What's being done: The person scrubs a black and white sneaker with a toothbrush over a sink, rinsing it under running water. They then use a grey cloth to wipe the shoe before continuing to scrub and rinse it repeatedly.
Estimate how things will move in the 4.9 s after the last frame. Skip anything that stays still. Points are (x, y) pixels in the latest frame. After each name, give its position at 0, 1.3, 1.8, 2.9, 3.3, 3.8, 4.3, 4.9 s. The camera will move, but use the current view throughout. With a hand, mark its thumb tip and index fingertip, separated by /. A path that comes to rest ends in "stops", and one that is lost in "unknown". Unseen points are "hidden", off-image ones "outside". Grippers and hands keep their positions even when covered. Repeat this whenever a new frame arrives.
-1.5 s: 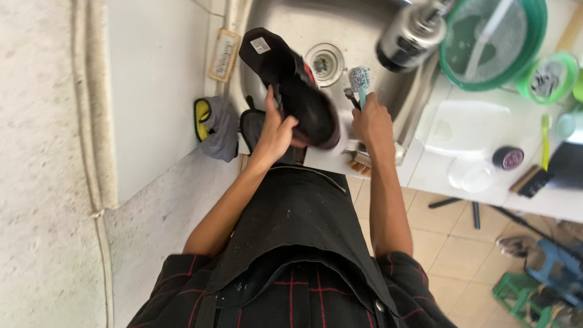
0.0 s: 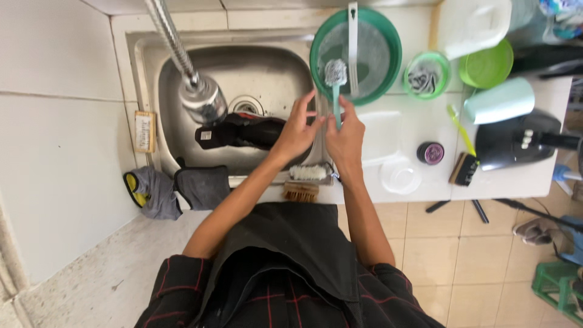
black sneaker with red stripes and white sole: (244, 133) (214, 130) (200, 133) (211, 134) (216, 141) (219, 139) (210, 133) (208, 135)
light teal scrub brush with white bristles: (336, 91) (215, 131) (233, 143) (224, 136) (225, 149) (236, 139) (212, 140) (214, 143)
left hand: (323, 120)/(316, 94) (215, 154)/(211, 107) (213, 141)/(206, 107) (208, 160)/(214, 107) (212, 155)/(210, 106) (207, 158)/(212, 109) (209, 144)/(212, 104) (201, 153)/(206, 105)
right hand: (332, 119)/(340, 99) (233, 145)/(234, 143) (246, 158)/(250, 159) (238, 149)/(236, 145) (238, 153)/(241, 154) (244, 145)/(246, 144) (221, 151)/(221, 151) (222, 148)/(225, 149)

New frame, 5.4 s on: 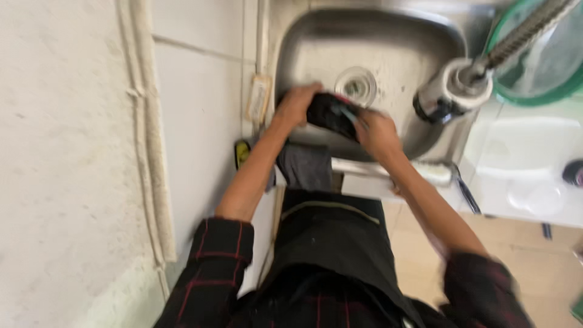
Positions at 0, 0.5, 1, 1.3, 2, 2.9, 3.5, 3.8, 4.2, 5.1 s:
black sneaker with red stripes and white sole: (333, 114) (338, 114) (345, 128) (359, 131) (333, 126) (344, 121) (337, 120) (345, 122) (341, 117) (335, 115)
light teal scrub brush with white bristles: (349, 115) (328, 115) (480, 116) (503, 94) (363, 121) (328, 123) (317, 116) (321, 113) (316, 103) (341, 120)
left hand: (312, 134)/(329, 86) (314, 124)/(334, 80) (363, 138)/(367, 107) (372, 125)/(385, 118) (322, 128)/(284, 110) (322, 130)/(319, 81) (323, 129)/(316, 76) (324, 132)/(317, 77) (325, 136)/(316, 79) (321, 129)/(317, 77)
right hand: (352, 131)/(352, 131) (334, 124)/(332, 127) (468, 152)/(469, 143) (491, 125)/(493, 115) (383, 140)/(383, 135) (337, 138)/(333, 138) (333, 129)/(334, 138) (322, 122)/(321, 122) (328, 119)/(324, 124) (345, 137)/(342, 133)

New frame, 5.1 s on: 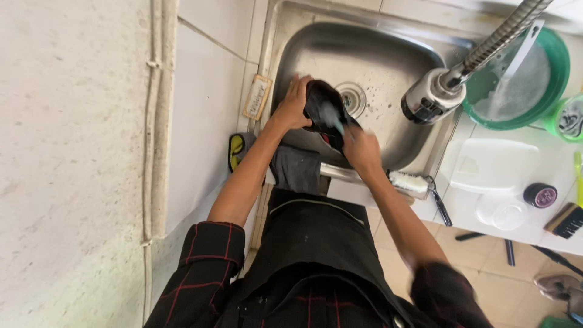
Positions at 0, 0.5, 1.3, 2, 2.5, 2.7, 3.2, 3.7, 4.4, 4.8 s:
black sneaker with red stripes and white sole: (332, 117) (334, 126) (357, 121) (318, 86) (323, 84) (316, 83) (320, 88) (320, 83) (324, 79) (326, 79)
light teal scrub brush with white bristles: (336, 123) (344, 134) (482, 96) (319, 122) (319, 103) (313, 101) (316, 108) (316, 115) (318, 99) (319, 101)
left hand: (317, 129)/(318, 79) (314, 128)/(305, 91) (348, 112)/(345, 116) (307, 85)/(296, 73) (313, 88)/(301, 76) (307, 88)/(297, 77) (307, 88)/(299, 75) (304, 93)/(299, 78) (309, 91)/(306, 77) (306, 86)/(309, 71)
right hand: (339, 139)/(336, 136) (355, 148)/(354, 146) (470, 122)/(474, 108) (326, 123)/(312, 113) (326, 110)/(312, 104) (319, 112)/(308, 107) (321, 122)/(314, 120) (326, 125)/(318, 114) (326, 122)/(318, 108) (322, 122)/(317, 119)

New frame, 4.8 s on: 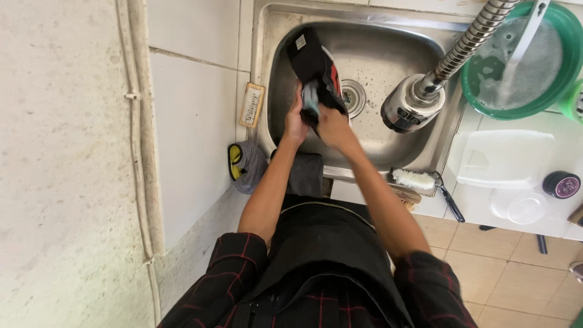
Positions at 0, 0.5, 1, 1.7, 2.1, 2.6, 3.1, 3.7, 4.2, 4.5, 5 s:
black sneaker with red stripes and white sole: (317, 77) (324, 80) (340, 129) (314, 148) (322, 163) (318, 164) (315, 163) (311, 158) stops
light teal scrub brush with white bristles: (312, 100) (317, 102) (478, 97) (392, 148) (354, 191) (339, 184) (345, 168) (355, 175) (337, 171) (340, 169) (355, 170)
left hand: (297, 87)/(299, 70) (311, 93)/(303, 81) (355, 153)/(351, 142) (335, 169)/(338, 166) (337, 190)/(337, 191) (332, 191)/(330, 195) (330, 191)/(329, 196) (331, 180)/(324, 182) (326, 167)/(325, 178) (326, 168)/(325, 167) (329, 173)/(326, 172)
right hand: (317, 122)/(313, 119) (322, 123)/(313, 117) (457, 131)/(472, 111) (416, 177)/(405, 171) (368, 205)/(370, 211) (359, 208)/(352, 195) (361, 187)/(360, 188) (367, 197)/(356, 182) (355, 198)/(347, 178) (359, 196)/(350, 177) (369, 191)/(357, 177)

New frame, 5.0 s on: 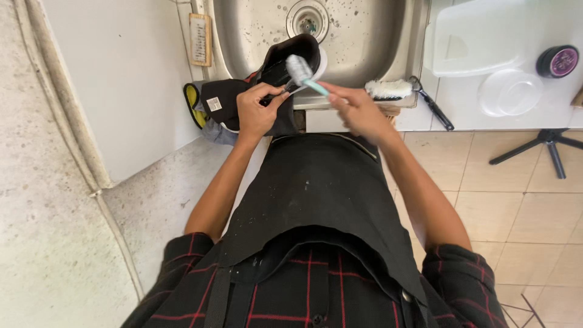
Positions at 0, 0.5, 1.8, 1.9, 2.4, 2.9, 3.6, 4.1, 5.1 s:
black sneaker with red stripes and white sole: (264, 84) (273, 88) (262, 77) (262, 78) (296, 46) (316, 27) (320, 35) (321, 46) (325, 56)
light teal scrub brush with white bristles: (312, 82) (335, 94) (315, 75) (300, 90) outside outside (313, 49) (295, 51) (282, 63)
left hand: (290, 98)/(286, 97) (298, 109)/(295, 119) (290, 96)/(284, 93) (288, 95)/(284, 93) (328, 70)/(331, 62) (332, 50)/(299, 51) (297, 74)/(287, 18) (295, 71)/(294, 28) (289, 73)/(292, 34)
right hand: (330, 103)/(315, 91) (349, 117)/(338, 110) (331, 100)/(320, 90) (328, 106)/(319, 98) (434, 35)/outside (431, 10)/outside (331, 57)/(335, 65) (310, 58)/(312, 70) (296, 72)/(306, 80)

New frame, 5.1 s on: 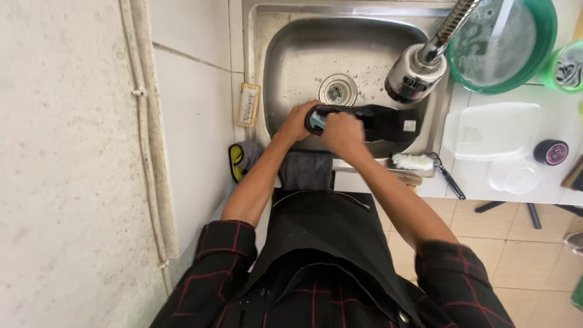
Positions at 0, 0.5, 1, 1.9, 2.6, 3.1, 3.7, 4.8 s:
black sneaker with red stripes and white sole: (364, 124) (364, 123) (368, 120) (367, 119) (369, 125) (370, 122) (369, 123) (376, 117)
light teal scrub brush with white bristles: (319, 121) (315, 122) (320, 120) (321, 115) (327, 106) (326, 112) (318, 135) (483, 61)
left hand: (327, 133)/(335, 101) (332, 129)/(334, 93) (329, 135)/(335, 107) (331, 139)/(332, 104) (330, 140)/(332, 109) (333, 142)/(331, 93) (343, 124)/(337, 104) (334, 122)/(330, 101)
right hand: (331, 131)/(339, 139) (325, 136)/(331, 142) (331, 139)/(335, 143) (338, 143)/(329, 122) (336, 128)/(327, 110) (338, 129)/(331, 112) (338, 160)/(324, 144) (472, 96)/(478, 75)

